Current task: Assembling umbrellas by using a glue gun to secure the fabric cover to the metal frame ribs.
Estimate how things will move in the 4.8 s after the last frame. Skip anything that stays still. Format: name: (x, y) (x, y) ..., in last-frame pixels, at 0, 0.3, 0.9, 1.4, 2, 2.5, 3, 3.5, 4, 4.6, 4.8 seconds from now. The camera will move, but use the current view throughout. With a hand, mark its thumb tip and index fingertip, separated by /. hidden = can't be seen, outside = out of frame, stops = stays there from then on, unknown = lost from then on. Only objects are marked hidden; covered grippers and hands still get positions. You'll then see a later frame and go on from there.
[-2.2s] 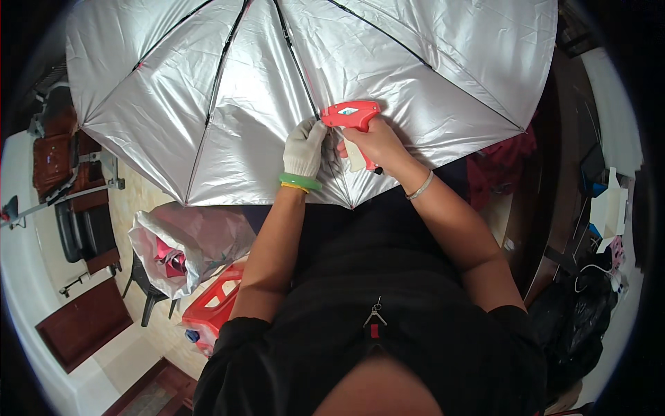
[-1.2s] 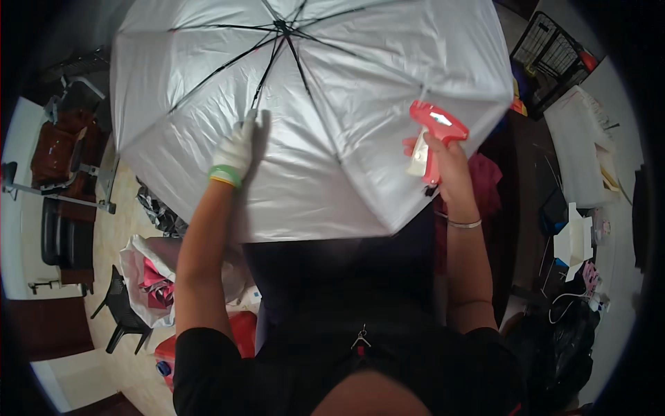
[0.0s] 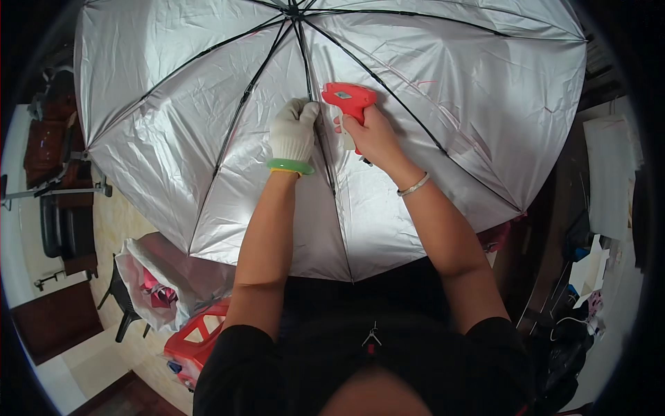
red tagging gun: (351, 104) (353, 102) (351, 99) (401, 154) (366, 185) (366, 191) (367, 193) (362, 192) (466, 161) (431, 178) (410, 176)
pink umbrella with silver lining: (312, 88) (308, 90) (305, 91) (313, 96) (308, 128) (312, 139) (312, 143) (313, 139) (311, 81) stops
left hand: (312, 106)/(314, 109) (311, 105)/(315, 111) (318, 102)/(323, 108) (331, 148)/(308, 140) (334, 182)/(326, 177) (328, 187)/(330, 193) (330, 190)/(334, 201) (332, 189)/(337, 199) (331, 151)/(311, 124) (293, 117)/(273, 101) (304, 106)/(288, 106)
right hand: (346, 116)/(341, 102) (345, 115)/(339, 107) (339, 115)/(338, 113) (395, 166)/(382, 154) (360, 193)/(354, 185) (360, 205)/(360, 196) (357, 203)/(351, 196) (351, 201)/(345, 198) (455, 171)/(436, 157) (426, 187)/(415, 172) (408, 182)/(397, 167)

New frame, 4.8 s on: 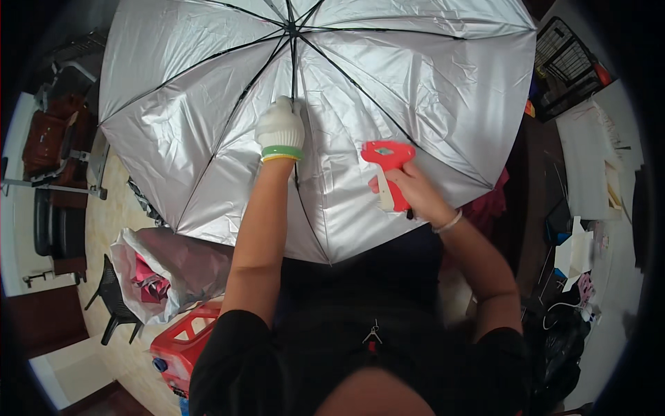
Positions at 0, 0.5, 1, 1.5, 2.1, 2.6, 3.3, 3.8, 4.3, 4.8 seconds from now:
red tagging gun: (389, 162) (338, 101) (336, 102) (334, 101) (378, 147) (355, 173) (352, 181) (349, 182) (347, 182) (413, 141)
pink umbrella with silver lining: (301, 88) (300, 84) (300, 83) (301, 83) (306, 140) (304, 146) (305, 146) (302, 146) (305, 143) (304, 88)
left hand: (298, 106)/(284, 107) (299, 107)/(301, 112) (301, 104)/(305, 109) (306, 105)/(309, 108) (322, 165)/(303, 164) (316, 172)/(313, 169) (320, 180)/(323, 188) (319, 181)/(323, 190) (320, 181)/(325, 189) (315, 147)/(294, 126)
right hand: (387, 166)/(378, 156) (334, 109)/(329, 102) (330, 110)/(327, 104) (325, 112)/(322, 111) (372, 155)/(361, 153) (348, 179)/(342, 177) (345, 192)/(340, 189) (343, 193)/(339, 190) (336, 190)/(331, 189) (399, 153)/(385, 144)

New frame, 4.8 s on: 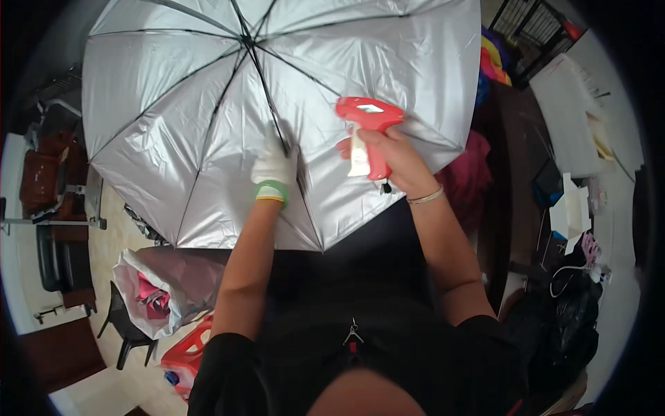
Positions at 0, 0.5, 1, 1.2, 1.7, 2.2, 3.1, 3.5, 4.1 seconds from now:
red tagging gun: (370, 122) (380, 133) (310, 99) (302, 99) (300, 110) (303, 104) (350, 133) (332, 146) (320, 176)
pink umbrella with silver lining: (270, 94) (274, 91) (268, 94) (265, 95) (267, 93) (265, 95) (274, 101) (275, 117) (276, 139)
left hand: (288, 146)/(267, 130) (221, 136)/(209, 117) (266, 118)/(257, 125) (268, 118)/(269, 124) (274, 116)/(275, 119) (275, 113)/(279, 117) (298, 160)/(283, 159) (301, 165)/(290, 167) (297, 179)/(301, 182)
right hand: (357, 135)/(346, 130) (374, 138)/(367, 128) (310, 116)/(305, 106) (300, 110)/(295, 103) (295, 121)/(294, 112) (297, 117)/(292, 116) (345, 145)/(334, 137) (328, 156)/(321, 148) (319, 190)/(320, 183)

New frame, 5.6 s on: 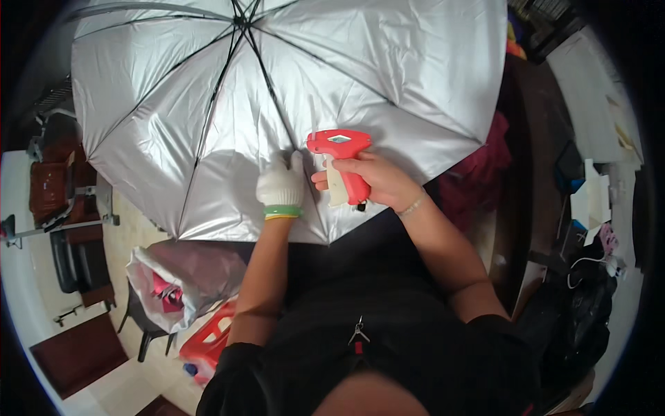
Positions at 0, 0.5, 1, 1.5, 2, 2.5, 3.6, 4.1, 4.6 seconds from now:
red tagging gun: (343, 152) (420, 94) (356, 121) (302, 87) (301, 88) (298, 86) (352, 110) (332, 157) (332, 159)
pink umbrella with silver lining: (270, 88) (262, 56) (267, 76) (260, 78) (259, 82) (259, 79) (268, 89) (273, 121) (271, 130)
left hand: (300, 154)/(284, 146) (208, 134)/(202, 110) (265, 108)/(255, 111) (274, 101)/(278, 105) (273, 102)/(276, 106) (275, 100)/(278, 105) (304, 145)/(293, 153) (305, 159)/(305, 161) (301, 164)/(305, 167)
right hand: (336, 159)/(323, 155) (416, 100)/(401, 92) (351, 131)/(343, 124) (299, 105)/(298, 96) (296, 104)/(295, 98) (296, 104)/(291, 100) (345, 125)/(339, 116) (326, 166)/(323, 161) (325, 170)/(323, 167)

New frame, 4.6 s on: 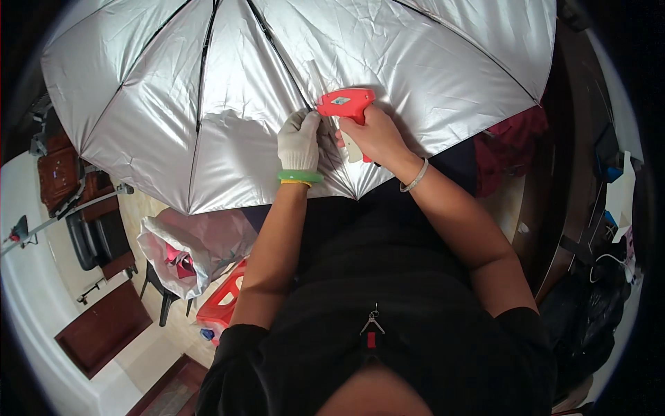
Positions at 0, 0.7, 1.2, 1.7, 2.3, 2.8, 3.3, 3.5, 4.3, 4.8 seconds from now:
red tagging gun: (348, 107) (341, 107) (377, 96) (601, 151) (592, 213) (593, 235) stops
pink umbrella with silver lining: (275, 78) (273, 68) (248, 22) outside hidden hidden hidden hidden hidden (34, 115)
left hand: (313, 114)/(318, 117) (313, 112)/(320, 120) (225, 60)/(233, 63) unknown
right hand: (340, 121)/(339, 117) (331, 119)/(327, 119) (365, 107)/(352, 96) (563, 142)/(557, 123) (579, 184)/(599, 190) (285, 404)/(257, 371) (277, 301)/(268, 288) (282, 280)/(278, 264) (280, 243)/(284, 227) (287, 214)/(289, 193)

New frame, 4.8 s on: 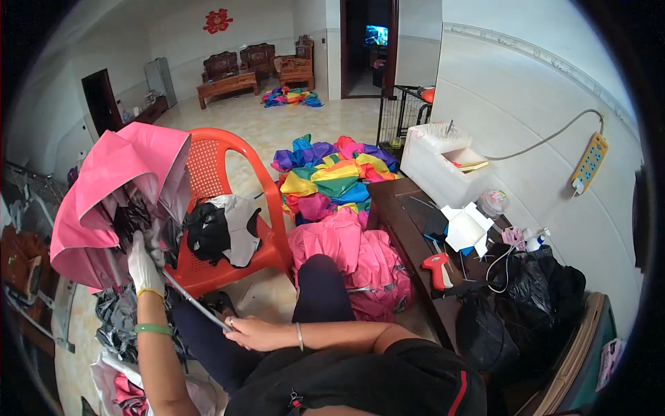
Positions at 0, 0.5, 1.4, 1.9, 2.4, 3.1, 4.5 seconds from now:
pink umbrella with silver lining: (123, 203) (236, 240) (222, 216) (232, 263) (96, 365) (134, 395) (129, 375)
left hand: (135, 231)/(150, 234) (235, 295)/(221, 297) (209, 287)/(193, 280) (229, 292)/(204, 278) (110, 369)/(103, 380) (159, 405)/(157, 406) (201, 317)/(178, 315)
right hand: (228, 324)/(229, 317) (268, 260)/(258, 263) (239, 209)/(239, 194) (214, 277)/(205, 262) (198, 332)/(186, 323) (213, 343)/(206, 343) (334, 245)/(341, 249)

